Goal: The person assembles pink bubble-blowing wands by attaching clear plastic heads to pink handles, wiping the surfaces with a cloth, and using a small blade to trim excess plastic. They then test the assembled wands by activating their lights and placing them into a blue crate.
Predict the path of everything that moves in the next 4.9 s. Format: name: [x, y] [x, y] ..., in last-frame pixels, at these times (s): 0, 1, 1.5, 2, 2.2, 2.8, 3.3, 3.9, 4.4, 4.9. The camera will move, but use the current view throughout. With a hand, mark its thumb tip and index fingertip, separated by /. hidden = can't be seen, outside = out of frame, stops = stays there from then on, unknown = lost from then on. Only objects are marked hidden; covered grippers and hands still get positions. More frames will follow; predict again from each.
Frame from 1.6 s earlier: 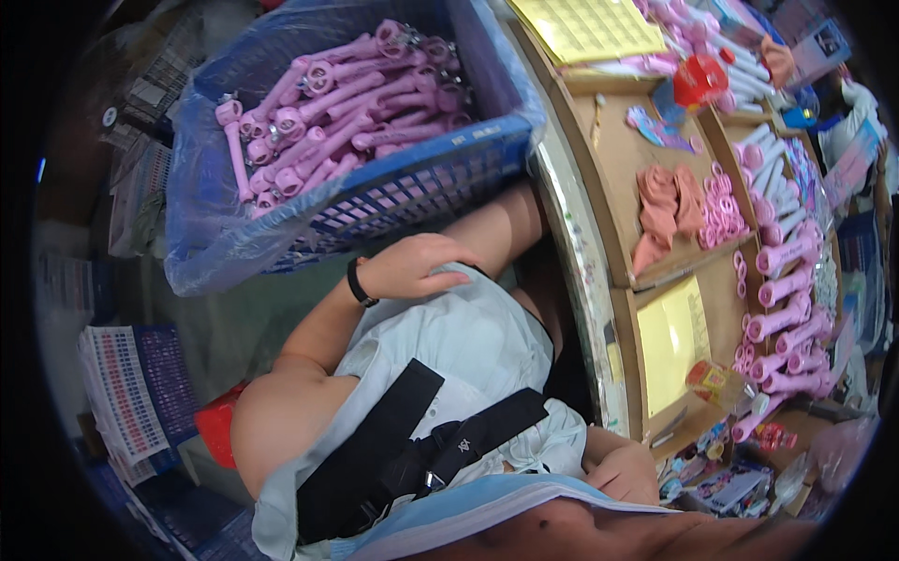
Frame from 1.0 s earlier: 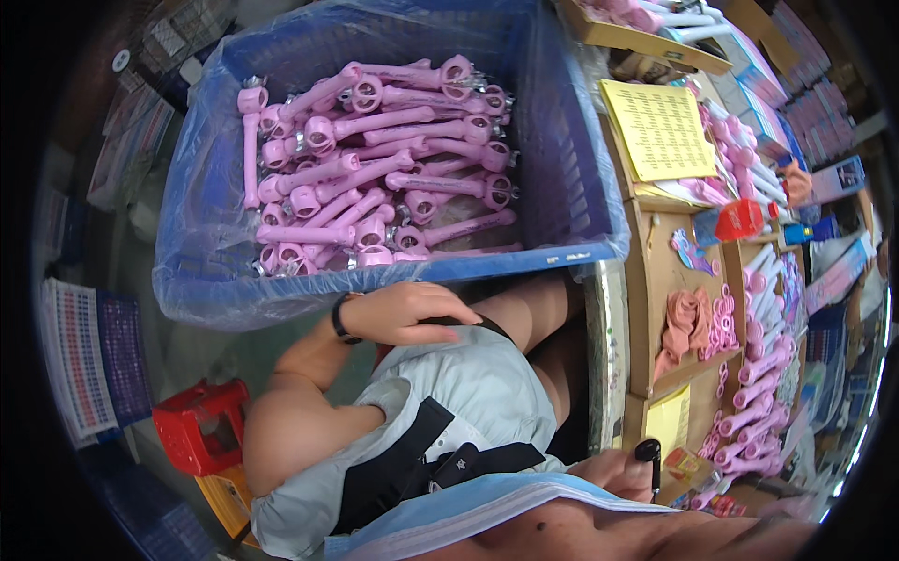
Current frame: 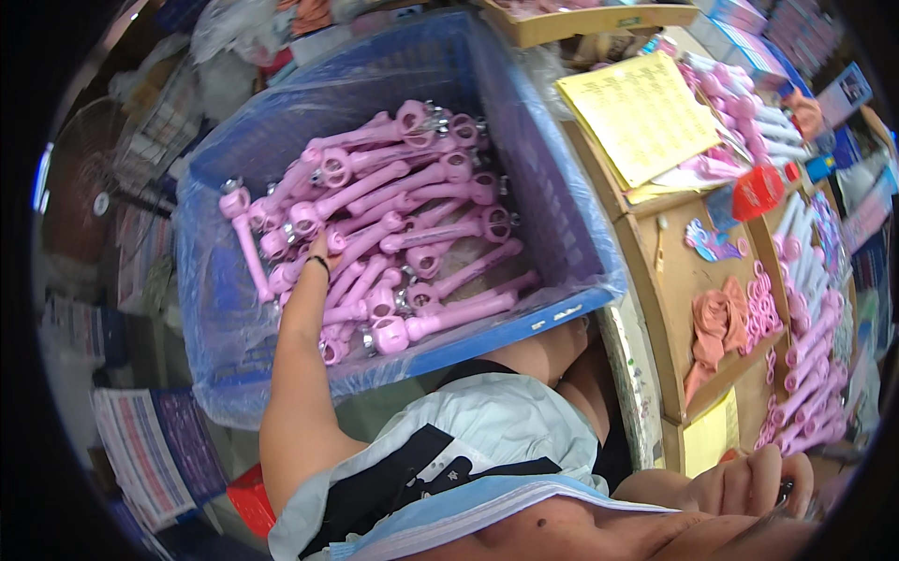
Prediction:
pink wand with silver crown: hidden [381, 200] [667, 308] [631, 319] [633, 326] [627, 336] [625, 341] stops
left hand: [321, 225]/[329, 230] [468, 363]/[454, 269] [609, 419]/[637, 370] [624, 379]/[634, 335] [622, 381]/[629, 342] [615, 387]/[621, 356] [610, 394]/[618, 359] [607, 397]/[617, 361] [606, 391]/[613, 356] [613, 372]/[625, 347]

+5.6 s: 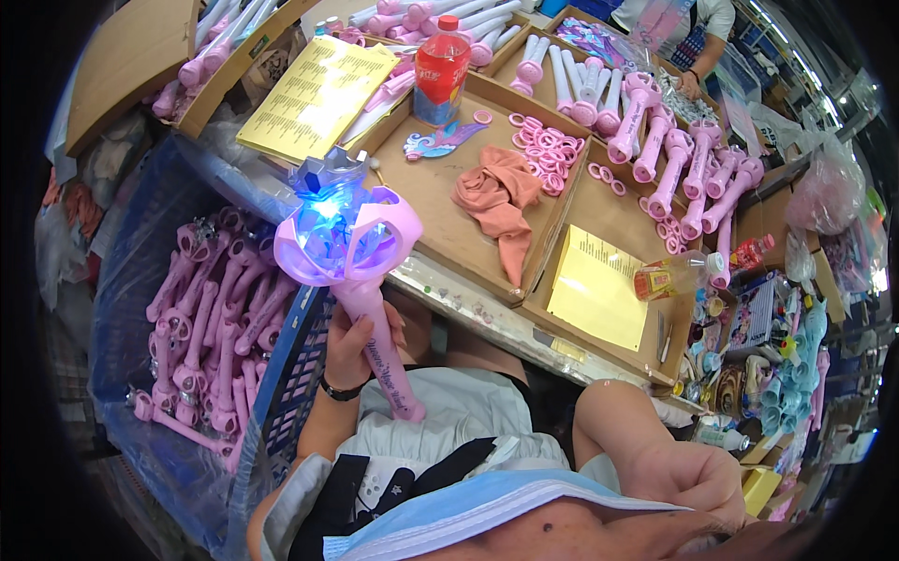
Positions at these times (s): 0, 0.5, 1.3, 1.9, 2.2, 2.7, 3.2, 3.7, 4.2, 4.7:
pink wand with silver crown: [357, 289] [355, 292] [336, 296] [341, 300] [370, 286] [396, 251] [408, 285] [390, 289] [358, 291] [409, 276]
salmon-orange cloth: [499, 199] [499, 199] [499, 199] [499, 199] [499, 199] [499, 199] [499, 199] [498, 189] [498, 196] [470, 227]
left hand: [365, 321]/[382, 303] [351, 328]/[382, 292] [269, 297]/[363, 267] [323, 333]/[384, 304] [372, 325]/[390, 290] [414, 281]/[399, 251] [346, 274]/[404, 234] [350, 286]/[407, 278] [345, 317]/[382, 283] [430, 298]/[430, 274]
right hand: outside outside [663, 556]/[665, 560] [675, 544]/[681, 556] [693, 534]/[693, 529] [431, 379]/[438, 327] [441, 394]/[434, 383] [482, 232]/[494, 210] [498, 226]/[506, 218] [463, 248]/[474, 230]

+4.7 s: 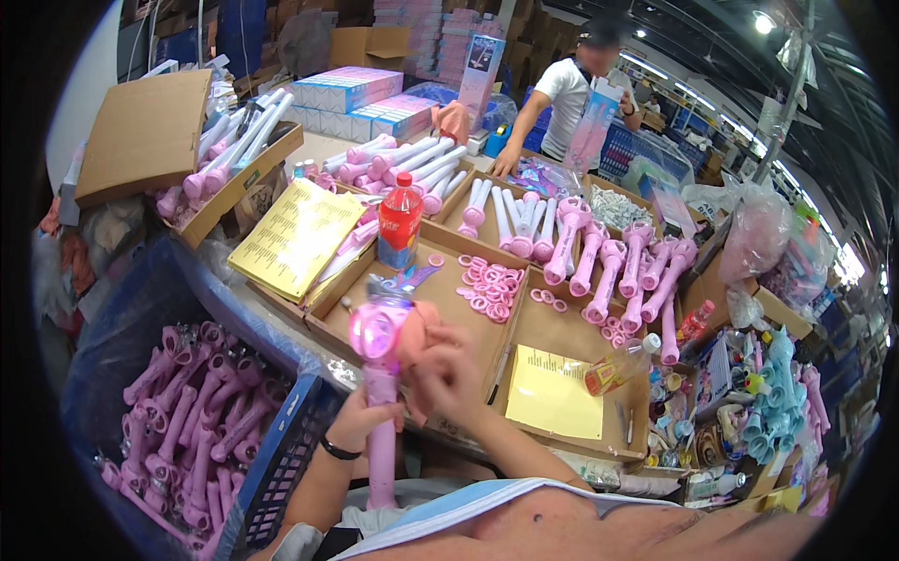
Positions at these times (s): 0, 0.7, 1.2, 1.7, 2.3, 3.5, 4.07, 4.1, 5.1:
pink wand with silver crown: [381, 393] [412, 404] [418, 411] [426, 414] [411, 402] [405, 410] [408, 412] [407, 412] [383, 391]
salmon-orange cloth: [428, 351] [453, 371] [471, 370] [483, 388] [468, 404] [455, 360] [472, 376] [474, 375] [405, 388]
left hand: [400, 410]/[398, 392] [434, 436]/[429, 396] [436, 444]/[423, 399] [440, 453]/[434, 402] [432, 432]/[411, 383] [437, 405]/[394, 349] [429, 414]/[407, 360] [427, 413]/[407, 359] [359, 372]/[357, 344]
right hand: [423, 366]/[430, 350] [435, 368]/[446, 362] [472, 353]/[470, 341] [489, 363]/[489, 351] [444, 416]/[450, 392] [420, 359]/[419, 353] [478, 390]/[456, 370] [473, 395]/[456, 373] [381, 395]/[394, 347]

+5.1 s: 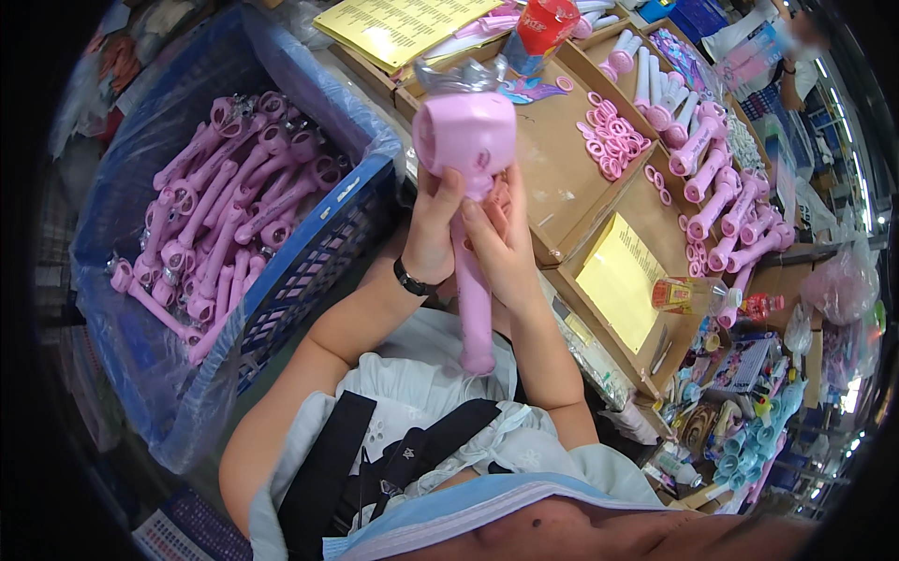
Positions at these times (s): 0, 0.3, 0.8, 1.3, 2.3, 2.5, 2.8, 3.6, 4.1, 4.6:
pink wand with silver crown: [471, 203] [457, 182] [452, 194] [455, 179] [424, 153] [434, 142] [429, 150] [482, 245] [472, 251] [487, 257]
salmon-orange cloth: [494, 208] [478, 243] [439, 349] [431, 327] [502, 304] [438, 311] [444, 335] [552, 229] [557, 251] [542, 268]
left hand: [456, 170]/[458, 136] [438, 126]/[445, 113] [395, 90]/[478, 85] [408, 98]/[472, 103] [388, 70]/[398, 57] [403, 97]/[396, 74] [386, 93]/[457, 105] [468, 218]/[499, 214] [436, 194]/[507, 249] [495, 247]/[481, 173]
right hand: [467, 208]/[501, 155] [442, 252]/[460, 212] [515, 326]/[439, 320] [473, 320]/[447, 291] [543, 285]/[511, 265] [479, 277]/[466, 261] [470, 289]/[453, 291] [527, 245]/[535, 213] [585, 232]/[563, 203] [574, 227]/[570, 193]

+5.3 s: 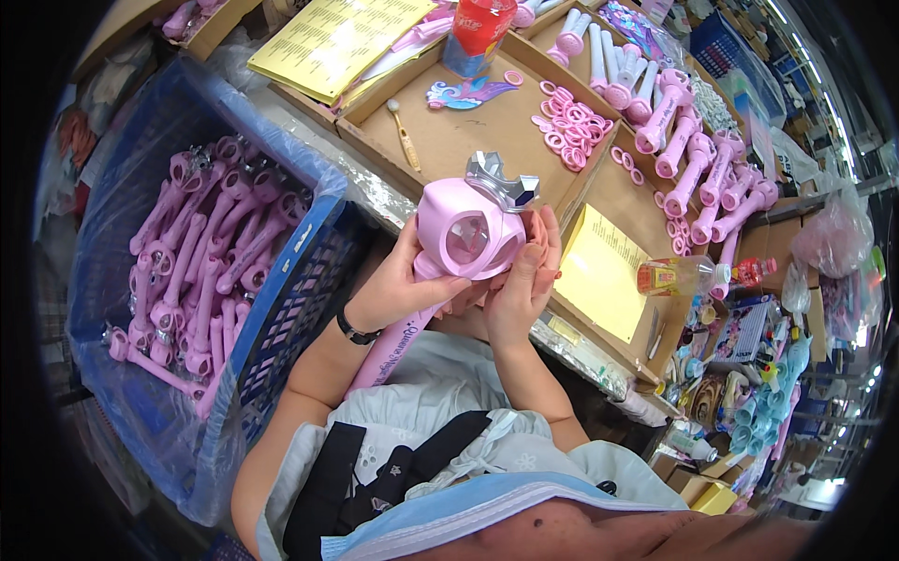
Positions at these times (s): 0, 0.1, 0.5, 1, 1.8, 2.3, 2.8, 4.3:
pink wand with silver crown: [435, 276] [435, 275] [421, 263] [398, 259] [375, 249] [388, 255] [383, 259] [370, 260]
salmon-orange cloth: [531, 252] [536, 251] [487, 255] [517, 231] [525, 205] stops
left hand: [461, 284]/[444, 210] [459, 282]/[443, 211] [451, 264]/[429, 199] [417, 253]/[405, 206] [386, 237]/[377, 207] [403, 241]/[393, 209] [400, 246]/[389, 213] [383, 236]/[378, 210]
right hand: [538, 246]/[544, 209] [538, 253]/[551, 214] [437, 281]/[453, 245] [536, 163]/[570, 135] [374, 439]/[361, 438] [568, 483]/[536, 476] [528, 497]/[509, 480] [567, 346]/[550, 314]

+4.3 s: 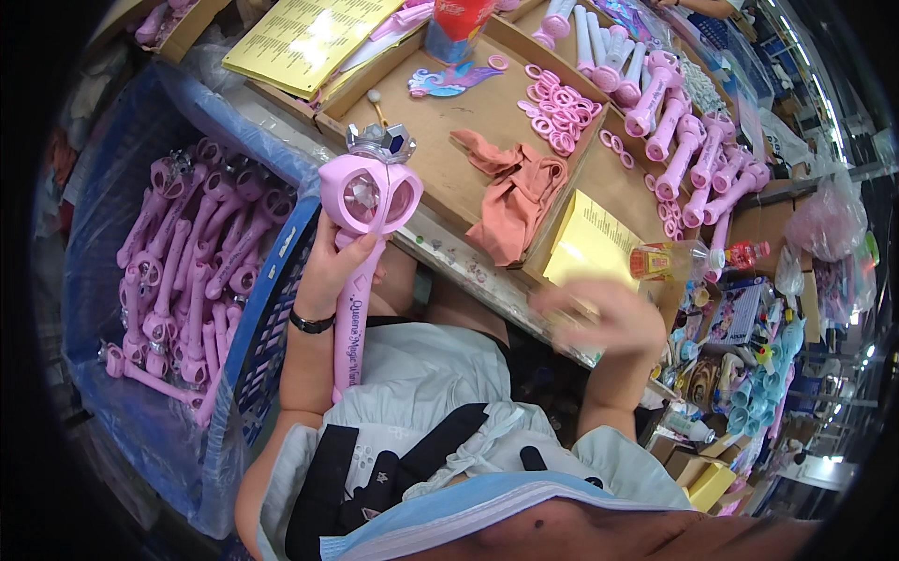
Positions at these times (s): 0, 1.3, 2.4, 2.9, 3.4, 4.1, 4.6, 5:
pink wand with silver crown: [357, 259] [368, 228] [325, 211] [325, 215] [372, 227] [372, 228] [392, 237] [393, 244]
salmon-orange cloth: [514, 194] [490, 148] [446, 172] [444, 174] [502, 179] [551, 175] [671, 349] [669, 316]
left hand: [369, 234]/[363, 206] [324, 223]/[398, 162] [256, 181]/[339, 137] [269, 195]/[350, 151] [333, 213]/[392, 175] [381, 236]/[382, 187] [392, 226]/[397, 211] [393, 239]/[397, 217]
right hand: [563, 339]/[545, 307] [513, 26]/[508, 37] [487, 154]/[499, 131] [490, 165]/[485, 162] [563, 132]/[523, 132] [677, 122]/[680, 98] [726, 297]/[735, 291] [707, 259]/[722, 264]

